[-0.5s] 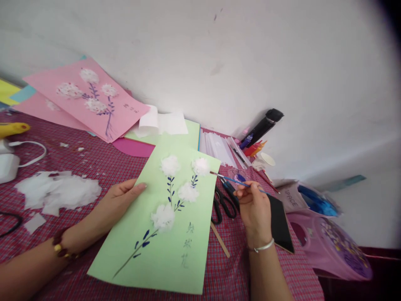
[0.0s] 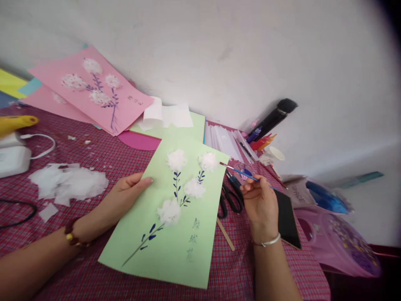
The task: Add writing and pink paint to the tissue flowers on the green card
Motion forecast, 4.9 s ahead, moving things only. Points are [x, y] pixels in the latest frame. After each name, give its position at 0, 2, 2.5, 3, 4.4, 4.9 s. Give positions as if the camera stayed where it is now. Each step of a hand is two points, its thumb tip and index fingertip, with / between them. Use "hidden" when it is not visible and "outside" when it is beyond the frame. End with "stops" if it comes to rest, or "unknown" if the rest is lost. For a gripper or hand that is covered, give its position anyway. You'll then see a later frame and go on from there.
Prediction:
green card with tissue flowers: [174, 209] hidden hidden [168, 198] [173, 208] [171, 207]
blue paintbrush: [244, 174] [271, 179] [270, 180] [269, 179] [233, 178] [242, 172]
right hand: [261, 178]/[255, 178] [278, 177]/[268, 178] [277, 176]/[267, 180] [289, 180]/[279, 182] [245, 184]/[238, 180] [256, 177]/[249, 176]

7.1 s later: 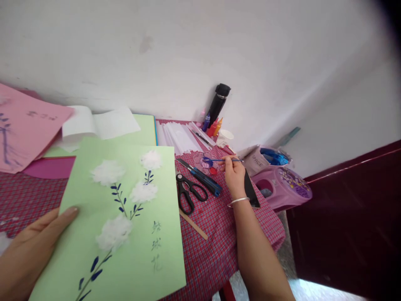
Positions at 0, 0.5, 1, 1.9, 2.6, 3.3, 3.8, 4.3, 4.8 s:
green card with tissue flowers: hidden hidden [118, 225] [119, 233] [112, 235] hidden hidden hidden [119, 232]
blue paintbrush: [224, 161] [222, 161] [227, 161] [190, 165] [191, 167] [230, 161] [226, 161] [228, 161] [193, 168]
right hand: [228, 157]/[223, 160] [225, 158]/[221, 162] [237, 157]/[231, 162] [204, 165]/[201, 166] [206, 166]/[204, 167] [236, 157]/[230, 161] [232, 157]/[226, 162] [238, 156]/[232, 161] [208, 165]/[205, 167]

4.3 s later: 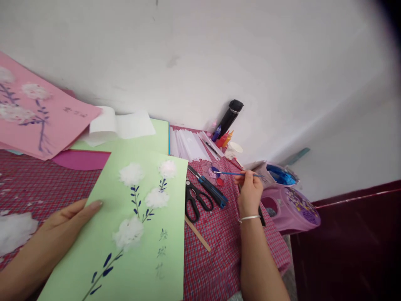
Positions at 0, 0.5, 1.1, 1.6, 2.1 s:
blue paintbrush: [237, 174] [203, 176] [195, 177] [195, 180] [198, 178]
right hand: [248, 170]/[241, 174] [218, 175]/[215, 177] [208, 177]/[203, 176] [205, 181]/[200, 181] [210, 179]/[205, 180]

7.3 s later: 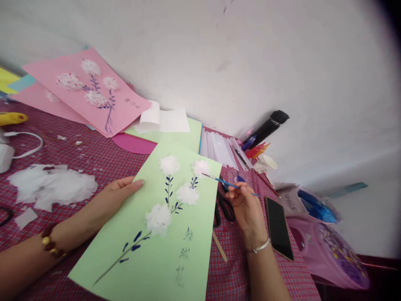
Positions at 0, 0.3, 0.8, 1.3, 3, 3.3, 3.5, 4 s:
left hand: [147, 186]/[148, 185] [147, 186]/[149, 185] [148, 187]/[149, 184] [150, 190]/[145, 189] [149, 193]/[149, 201] [149, 193]/[148, 203] [149, 193]/[151, 200] [151, 190]/[154, 192]
right hand: [241, 187]/[238, 187] [240, 187]/[236, 188] [251, 184]/[245, 186] [251, 184]/[245, 186] [252, 184]/[242, 183] [254, 186]/[244, 184] [245, 188]/[237, 186] [247, 188]/[239, 187]

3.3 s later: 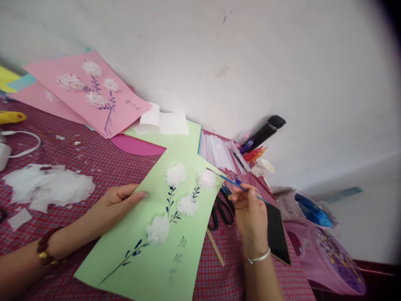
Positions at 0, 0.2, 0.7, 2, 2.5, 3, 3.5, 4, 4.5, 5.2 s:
green card with tissue flowers: [160, 222] [161, 221] [160, 220] hidden [160, 213] [160, 213] [162, 213] [155, 224] [154, 228] [150, 227]
blue paintbrush: [235, 185] [229, 187] [235, 189] [262, 190] [258, 188] [259, 190] [244, 184] [211, 178] [203, 181] [207, 178]
left hand: [147, 195]/[146, 204] [148, 195]/[149, 202] [149, 192]/[152, 194] unknown
right hand: [251, 189]/[242, 187] [243, 191]/[235, 189] [245, 191]/[237, 190] [271, 189]/[260, 190] [266, 189]/[256, 189] [267, 188]/[257, 190] [261, 185]/[257, 188] [224, 183]/[220, 181] [218, 182]/[214, 182] [223, 182]/[219, 181]

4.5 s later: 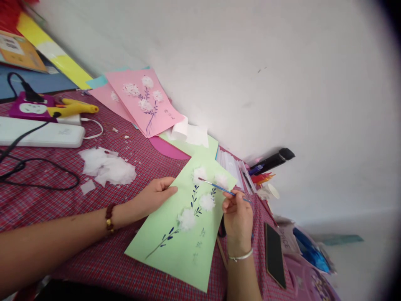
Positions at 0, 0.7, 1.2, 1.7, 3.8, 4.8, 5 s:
green card with tissue flowers: [185, 217] [182, 216] [177, 186] stops
blue paintbrush: [224, 190] [227, 188] [236, 189] [263, 237] [173, 161] [211, 218] [186, 163]
small pink paint bottle: [252, 161] [252, 161] [252, 161] [252, 161] [253, 170] [271, 292] [278, 284]
left hand: [182, 190]/[184, 191] [181, 189]/[183, 190] [170, 170]/[169, 165] unknown
right hand: [238, 193]/[233, 193] [242, 194]/[237, 193] [242, 199]/[236, 192] [261, 250]/[256, 236] [278, 163]/[275, 171] outside outside/[292, 296]

